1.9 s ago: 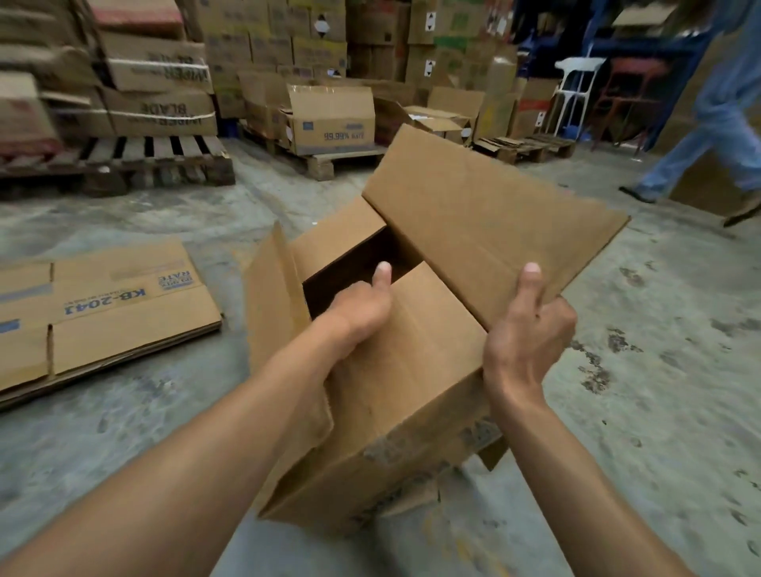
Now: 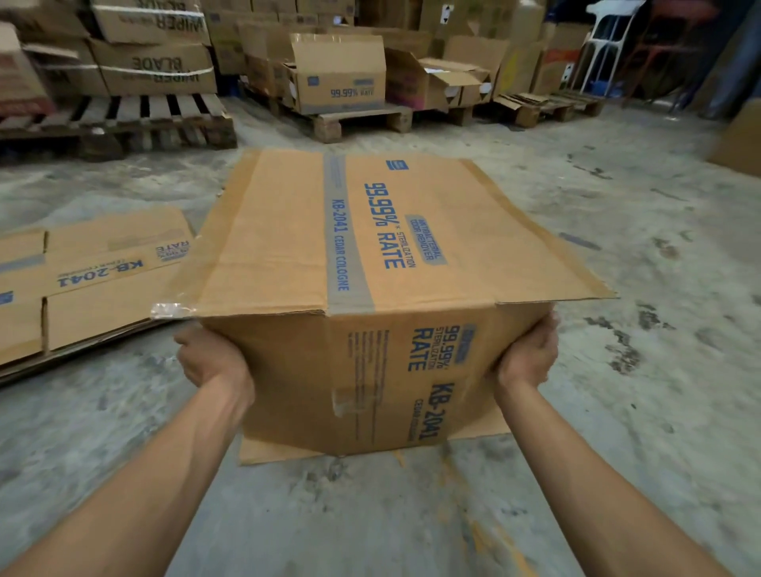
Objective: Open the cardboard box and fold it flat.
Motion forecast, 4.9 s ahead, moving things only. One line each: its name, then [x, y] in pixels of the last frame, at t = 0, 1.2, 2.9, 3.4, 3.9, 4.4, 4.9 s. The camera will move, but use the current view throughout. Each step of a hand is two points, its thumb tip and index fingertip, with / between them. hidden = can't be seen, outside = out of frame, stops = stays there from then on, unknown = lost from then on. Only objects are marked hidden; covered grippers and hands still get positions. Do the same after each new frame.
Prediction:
cardboard box with grey stripe: [375, 297] [427, 282] [420, 279] [432, 285] [443, 291] [445, 316] [485, 332]
left hand: [189, 330]/[193, 334] [343, 253]/[341, 254] [316, 344]/[319, 351] unknown
right hand: [564, 318]/[529, 322] [405, 283]/[412, 250] [434, 309]/[443, 299] unknown

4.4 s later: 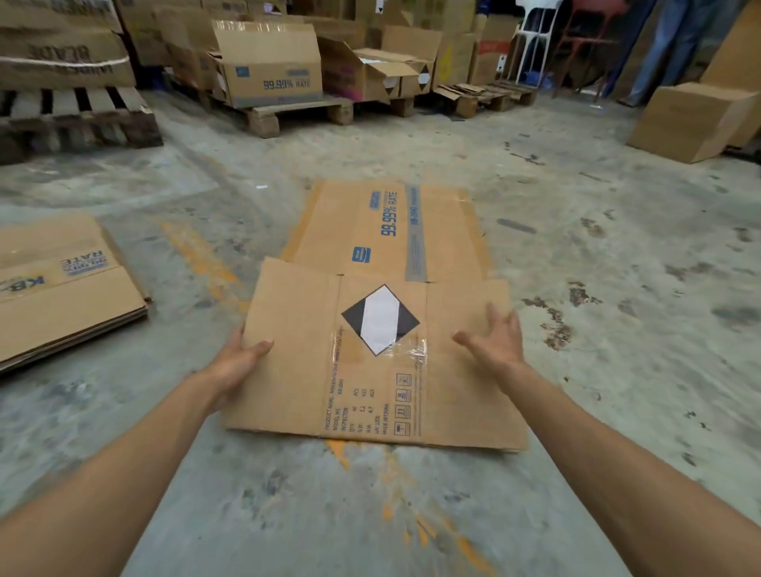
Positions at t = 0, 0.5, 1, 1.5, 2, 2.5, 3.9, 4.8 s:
cardboard box with grey stripe: [380, 309] [418, 322] [433, 324] [416, 336] [417, 341] [315, 384] [299, 411] [299, 407]
left hand: [269, 337]/[261, 323] [308, 342]/[341, 375] [324, 353]/[338, 383] [327, 282]/[339, 312] [351, 351]/[351, 353] [272, 362]/[249, 347] [292, 377]/[274, 349] [277, 482]/[268, 438]
right hand: [453, 332]/[490, 304] [353, 418]/[375, 370] [398, 433]/[397, 399] [493, 468]/[470, 420] [450, 380]/[425, 355] [437, 444]/[389, 415] [363, 354]/[373, 330] [410, 525]/[356, 456]

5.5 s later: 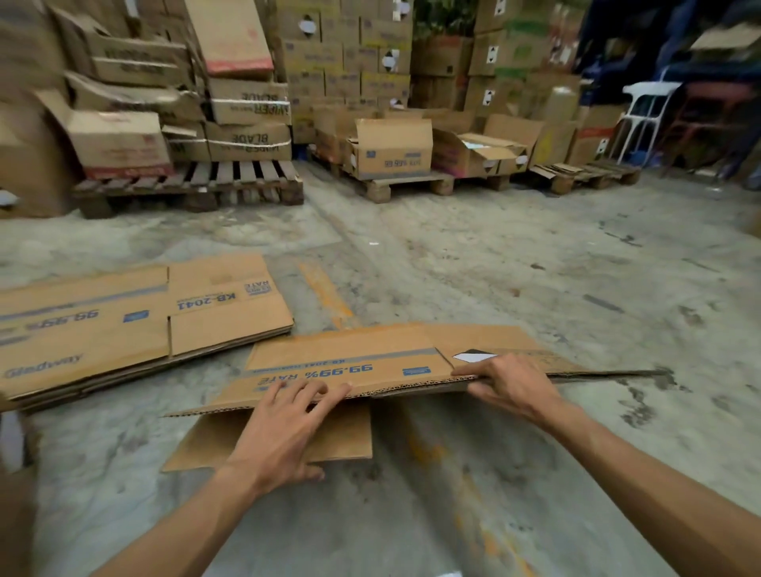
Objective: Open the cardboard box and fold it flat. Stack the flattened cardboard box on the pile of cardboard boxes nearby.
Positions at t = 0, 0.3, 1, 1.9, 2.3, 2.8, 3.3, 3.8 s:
cardboard box with grey stripe: [386, 369] [390, 353] [284, 267] outside [38, 280] [88, 305] [19, 323] [19, 323]
taped cardboard box with orange stripe: [14, 488] [14, 488] [14, 488] [14, 488] [14, 488] [14, 488] outside outside
left hand: [321, 495]/[340, 389] [298, 350]/[300, 334] [167, 231]/[177, 191] outside outside [9, 397]/[14, 371] outside outside
right hand: [471, 381]/[449, 365] [462, 346]/[433, 328] [389, 214]/[371, 214] [123, 219]/[93, 200] [148, 316]/[119, 301] [142, 358]/[133, 346] outside [4, 485]/[10, 438]

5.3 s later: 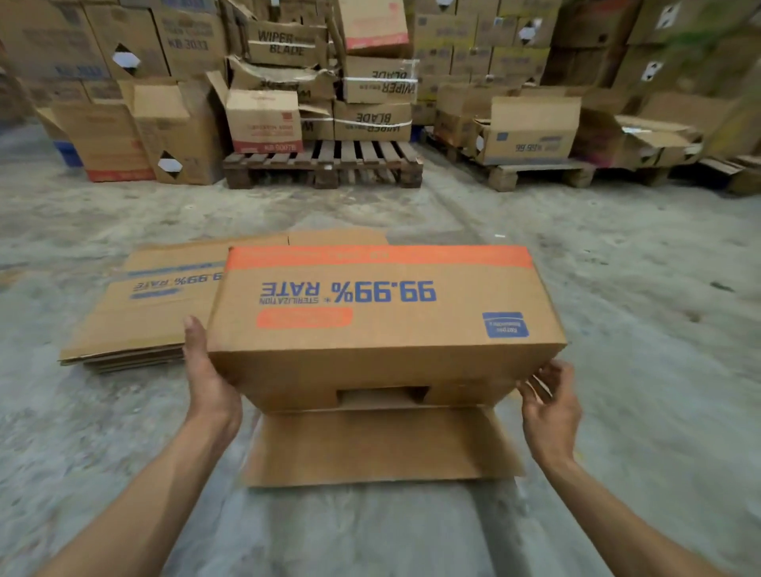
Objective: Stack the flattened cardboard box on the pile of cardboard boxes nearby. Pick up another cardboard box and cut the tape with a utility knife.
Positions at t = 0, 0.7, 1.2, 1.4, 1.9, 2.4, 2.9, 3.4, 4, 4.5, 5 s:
taped cardboard box with orange stripe: [380, 345] [397, 434] [392, 393] [387, 377] [407, 404] [423, 408] [423, 408] [435, 416] [504, 426] [543, 417] [575, 414]
white utility knife: hidden hidden outside outside outside outside outside [535, 553] [432, 434] [529, 408] [633, 511]
left hand: [195, 317]/[237, 309] [285, 485]/[225, 395] [211, 409]/[253, 419] [212, 400]/[230, 409] [237, 452]/[270, 466] [283, 429]/[266, 414] [321, 443]/[296, 427] [320, 446]/[309, 464] [363, 444]/[378, 484] [466, 458]/[442, 401] [525, 492]/[484, 428]
right hand: [516, 384]/[537, 362] [543, 402]/[567, 355] [560, 399]/[562, 416] [592, 391]/[555, 402] [539, 418]/[565, 393] [513, 437]/[520, 410] outside [507, 540]/[519, 540] [439, 436]/[437, 419] [534, 415]/[538, 408] [606, 514]/[610, 498]

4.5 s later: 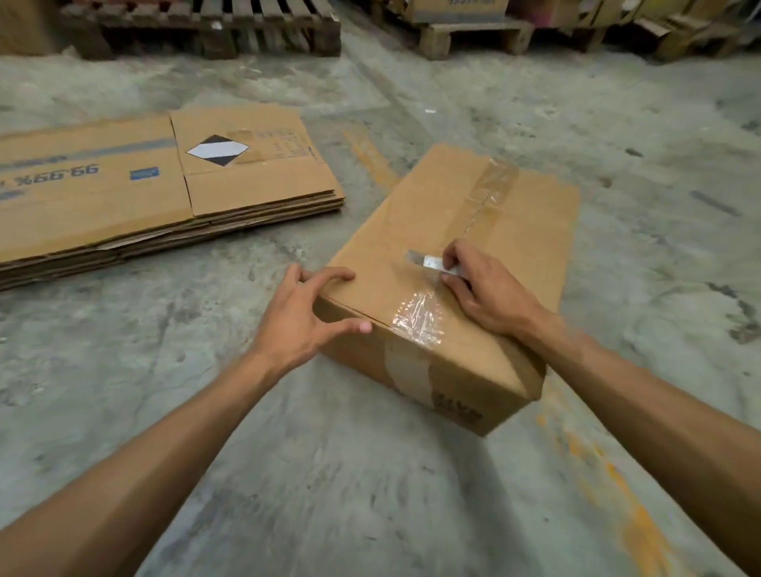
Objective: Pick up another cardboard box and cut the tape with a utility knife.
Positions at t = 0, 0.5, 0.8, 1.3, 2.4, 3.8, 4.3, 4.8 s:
taped cardboard box with orange stripe: [458, 280] [496, 273] [502, 273] [502, 272] [497, 272] [497, 270] [503, 276] [505, 283]
white utility knife: [436, 264] [524, 340] [528, 368] [536, 374] [553, 380] [543, 369] [555, 312] [558, 282]
left hand: [376, 324]/[354, 275] [434, 346]/[398, 296] [447, 330]/[441, 289] [448, 325]/[442, 285] [459, 362]/[437, 294] [459, 351]/[443, 281] [477, 359]/[464, 294] [504, 401]/[478, 308]
right hand: [447, 277]/[451, 269] [506, 351]/[510, 338] [501, 379]/[504, 375] [507, 384]/[515, 383] [528, 389]/[542, 384] [505, 367]/[519, 366] [537, 313]/[538, 321] [545, 288]/[543, 289]

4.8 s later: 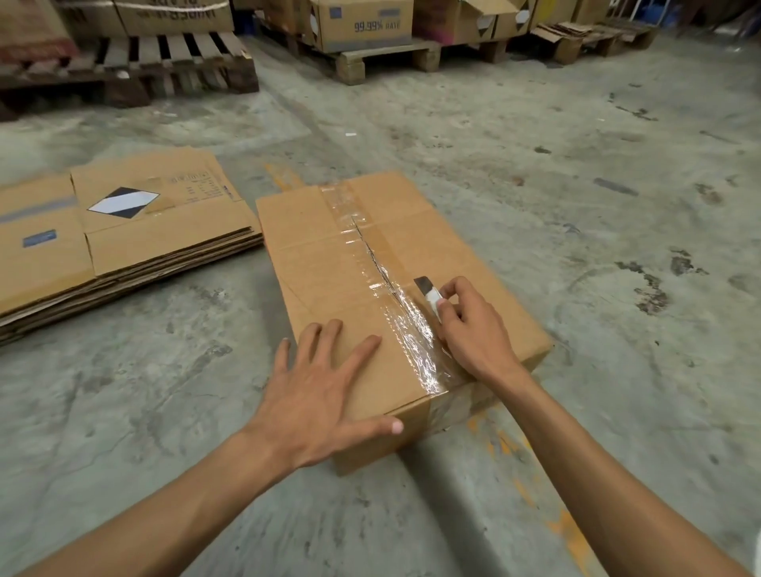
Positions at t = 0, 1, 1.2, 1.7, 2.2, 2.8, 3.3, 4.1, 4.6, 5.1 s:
taped cardboard box with orange stripe: [392, 303] [385, 302] [383, 302] [390, 307] [399, 310] [363, 314] [352, 329] [357, 341] [362, 347] [418, 301]
white utility knife: [433, 296] [406, 313] [422, 339] [459, 390] [472, 406] [432, 302] [341, 358] [304, 316] [326, 312] [383, 280]
left hand: [401, 423]/[376, 331] [386, 367]/[377, 316] [387, 365]/[377, 315] [386, 367]/[377, 317] [391, 367]/[379, 316] [343, 427]/[351, 337] [251, 361]/[201, 344] [208, 313]/[163, 301] [248, 359]/[239, 336] [308, 267]/[305, 252]
right hand: [440, 299]/[438, 301] [423, 318]/[414, 313] [433, 338]/[434, 339] [469, 395]/[469, 394] [480, 410]/[487, 416] [433, 296]/[435, 304] [341, 350]/[332, 353] [304, 306]/[295, 309] [330, 318]/[326, 323] [375, 275]/[361, 283]

